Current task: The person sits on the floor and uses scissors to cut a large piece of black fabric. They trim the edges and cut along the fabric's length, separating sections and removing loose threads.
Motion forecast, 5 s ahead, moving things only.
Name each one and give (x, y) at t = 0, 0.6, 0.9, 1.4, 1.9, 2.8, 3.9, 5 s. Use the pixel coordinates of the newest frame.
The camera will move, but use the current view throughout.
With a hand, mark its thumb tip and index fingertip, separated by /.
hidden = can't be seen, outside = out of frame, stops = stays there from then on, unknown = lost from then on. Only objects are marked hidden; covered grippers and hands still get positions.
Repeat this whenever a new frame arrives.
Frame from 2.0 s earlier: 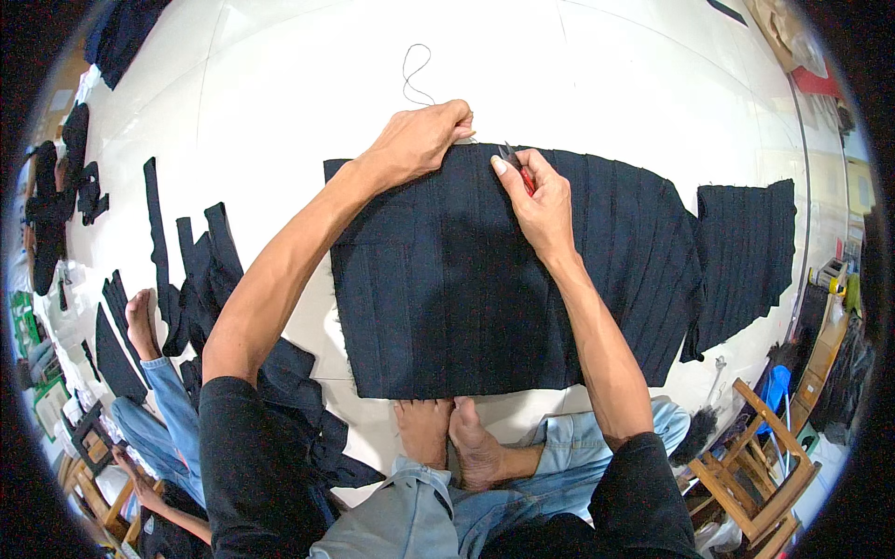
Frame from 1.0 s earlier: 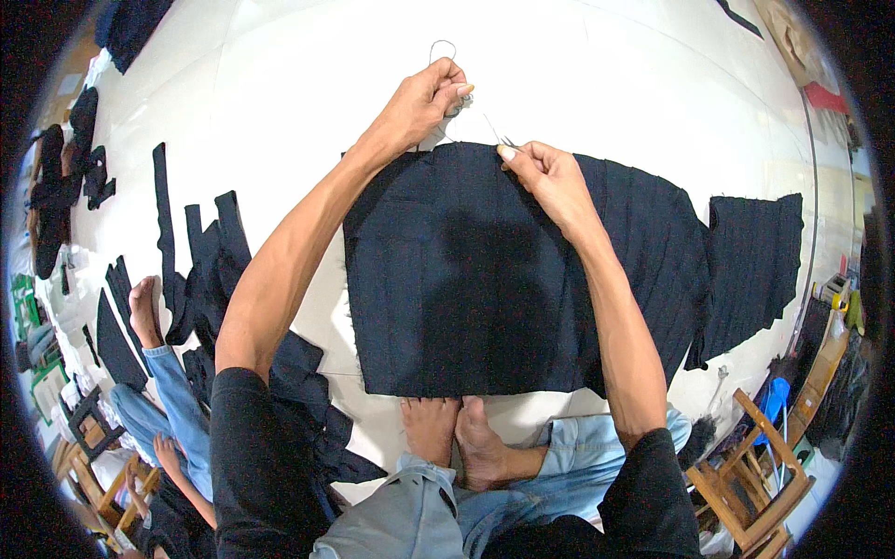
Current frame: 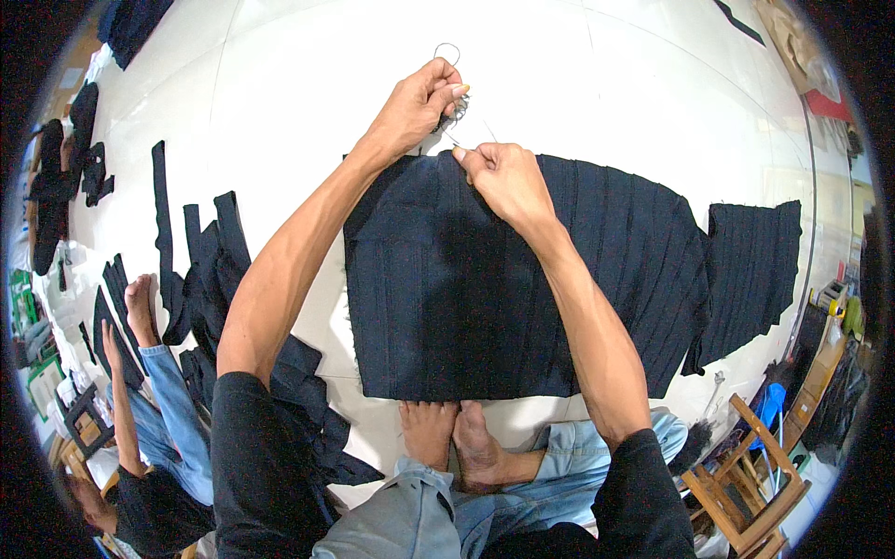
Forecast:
red-handled thread snips: (460, 147) (525, 198) (518, 171) (520, 154) (516, 191) (473, 158) (452, 147) (443, 148)
looped bunch of black thread: (447, 56) (374, 83) stops
left hand: (467, 86)/(462, 93) (500, 148)/(494, 138) (500, 131)/(487, 129) (494, 109)/(487, 110) (459, 166)/(430, 128) (425, 135)/(416, 143) (422, 158)/(406, 163) (397, 157)/(390, 153)
right hand: (462, 151)/(478, 178) (523, 198)/(527, 225) (510, 171)/(525, 199) (512, 157)/(521, 186) (510, 198)/(511, 217) (461, 158)/(480, 175) (446, 150)/(454, 177) (437, 150)/(449, 179)

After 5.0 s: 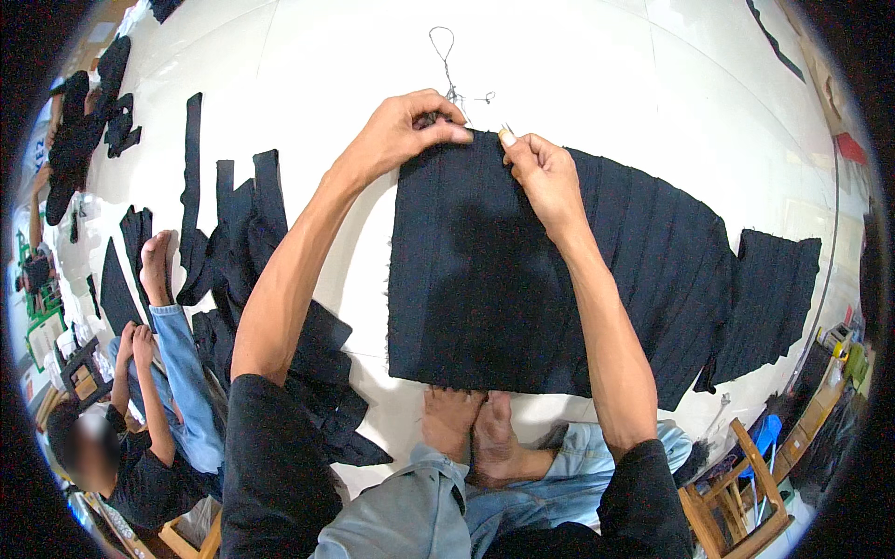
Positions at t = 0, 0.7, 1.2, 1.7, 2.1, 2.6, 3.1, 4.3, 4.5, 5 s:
red-handled thread snips: (509, 134) (481, 148) (458, 126) (461, 123) (487, 129) (514, 290) (452, 263) (717, 494) (720, 452) (669, 298)
large black pleated fabric panel: (548, 270) (552, 259) (552, 259) (552, 259) (552, 259) (552, 259) (552, 259) (552, 259) (576, 241) (494, 245)
looped bunch of black thread: (445, 61) (445, 65) (443, 67) (422, 71) (431, 58) hidden hidden hidden hidden hidden
left hand: (463, 135)/(454, 130) (447, 98)/(439, 106) (447, 89)/(438, 98) (420, 49)/(416, 59) (457, 90)/(437, 32) (333, 83)/(326, 109) (371, 294)/(383, 304) (637, 404)/(664, 349) (587, 335)/(603, 288) unknown
right hand: (504, 135)/(508, 166) (457, 138)/(477, 165) (452, 131)/(472, 161) (453, 120)/(466, 155) (480, 131)/(482, 161) (501, 295)/(510, 291) (432, 267)/(442, 254) (712, 491)/(713, 494) (721, 456)/(719, 450) (663, 296)/(670, 295)

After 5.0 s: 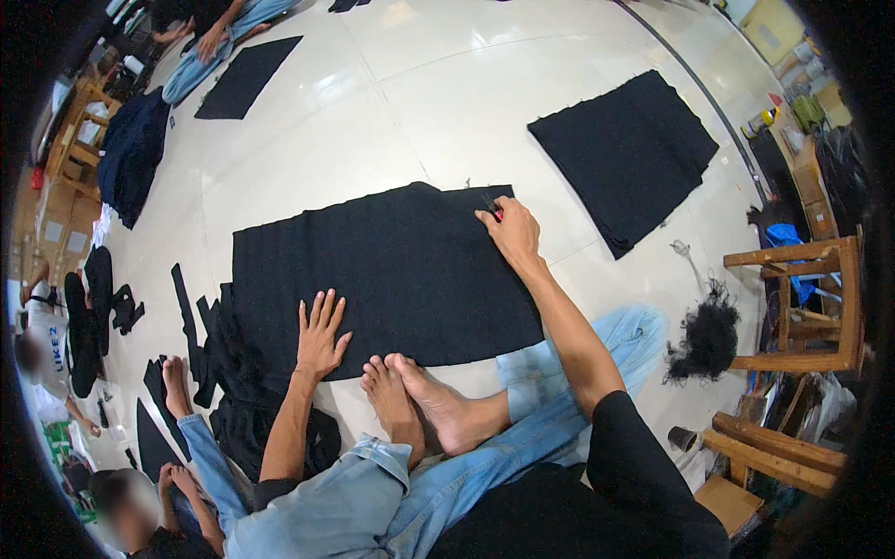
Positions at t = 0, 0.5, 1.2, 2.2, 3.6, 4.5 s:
red-handled thread snips: (496, 212) (467, 209) (468, 244) (503, 155) (478, 147) (471, 147)
large black pleated fabric panel: (385, 279) (380, 274) (388, 277) (409, 277) (419, 263) (409, 266)
small black thread scrap: (467, 183) (467, 183) (467, 183) (467, 183) (458, 147) (459, 145)
right hand: (486, 214)/(499, 211) (480, 209)/(479, 199) (455, 246)/(471, 242) (488, 159)/(498, 157) (472, 146)/(479, 158) (469, 146)/(478, 162)

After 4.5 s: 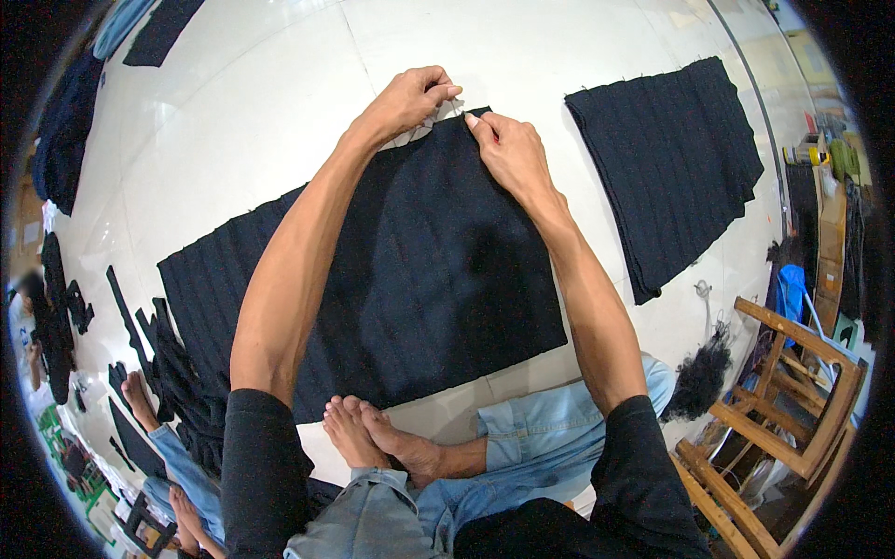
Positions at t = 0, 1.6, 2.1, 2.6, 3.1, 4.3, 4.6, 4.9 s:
red-handled thread snips: (475, 119) (442, 130) (415, 143) (635, 253) (665, 400) (555, 304) (555, 308) (543, 255)
large black pleated fabric panel: (385, 279) (385, 279) (385, 279) (385, 279) (385, 279) (354, 276) stops
small black thread scrap: (456, 105) (423, 120) (410, 115) (570, 255) (683, 398) (600, 342) stops
left hand: (460, 89)/(449, 102) (431, 111)/(420, 118) (422, 98)/(407, 111) (457, 173)/(443, 184) (538, 344)/(573, 317) unknown
right hand: (473, 119)/(484, 142) (435, 134)/(459, 153) (406, 146)/(439, 174) (637, 263)/(609, 268) (670, 398)/(641, 401) (543, 308)/(557, 309) (541, 312)/(553, 313) (525, 254)/(549, 246)

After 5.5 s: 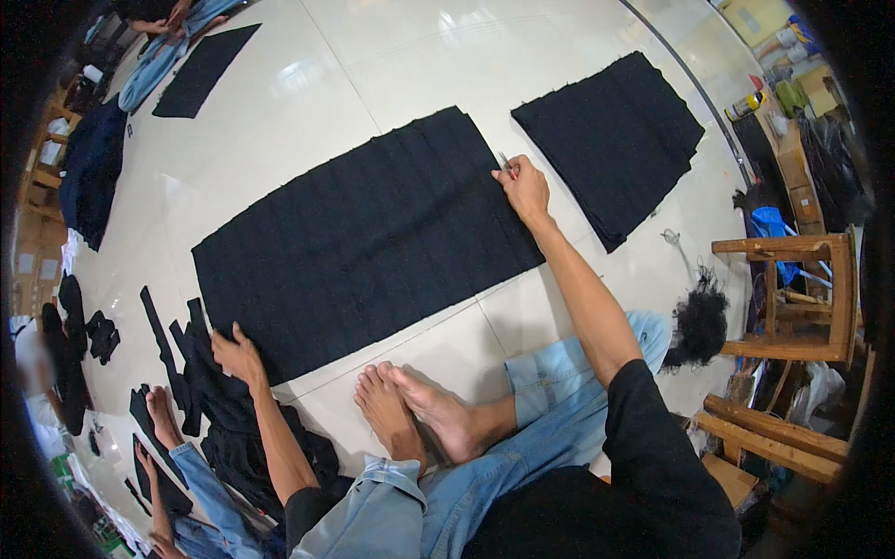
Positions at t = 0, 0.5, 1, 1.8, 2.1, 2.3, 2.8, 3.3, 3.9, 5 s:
red-handled thread snips: (508, 166) (511, 179) (514, 184) (520, 195) (550, 183) (539, 219) (534, 214) (552, 212) (551, 266) (499, 264)
large black pleated fabric panel: (366, 240) (374, 246) (378, 245) (377, 247) (374, 245) (370, 249) (375, 249) (378, 253) (383, 256) (305, 17)
left hand: (233, 325)/(215, 329) (225, 340)/(224, 354) (217, 347)/(211, 354) (214, 344)/(223, 355) (192, 352)/(200, 347) (207, 357)/(216, 355) (215, 350)/(227, 354) (205, 363)/(216, 373) (274, 370)/(261, 373) unknown
right hand: (497, 173)/(512, 168) (502, 192)/(513, 185) (506, 191)/(514, 184) (509, 201)/(523, 199) (532, 181)/(539, 193) (524, 217)/(535, 226) (517, 214)/(527, 216) (535, 213)/(544, 224) (532, 268)/(556, 277) (491, 264)/(491, 251)

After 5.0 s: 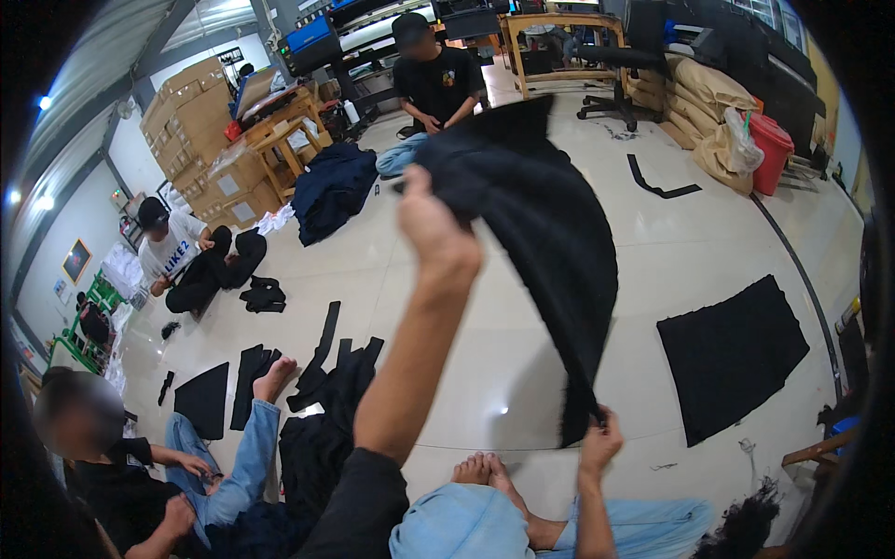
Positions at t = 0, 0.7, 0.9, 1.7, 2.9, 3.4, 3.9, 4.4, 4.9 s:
red-handled thread snips: (601, 418) (719, 322) (705, 327) (721, 482) (632, 425) (646, 404) (648, 438) (649, 408) (645, 441)
large black pleated fabric panel: (552, 224) (520, 375) (471, 321) (529, 364) (511, 365) (523, 375) (537, 391) stops
left hand: (412, 159)/(434, 146) (335, 289)/(338, 278) (311, 305)/(313, 293) (451, 399)/(427, 379) (424, 397)/(405, 381) (424, 402)/(405, 386) (429, 414)/(411, 396) (433, 418)/(414, 401) (533, 492)/(538, 462)
right hand: (596, 416)/(600, 408) (716, 325)/(713, 317) (704, 332)/(698, 319) (711, 483)/(711, 490) (614, 420)/(626, 438) (631, 400)/(636, 407) (632, 442)/(649, 434) (645, 407)/(639, 407) (634, 441)/(640, 449)

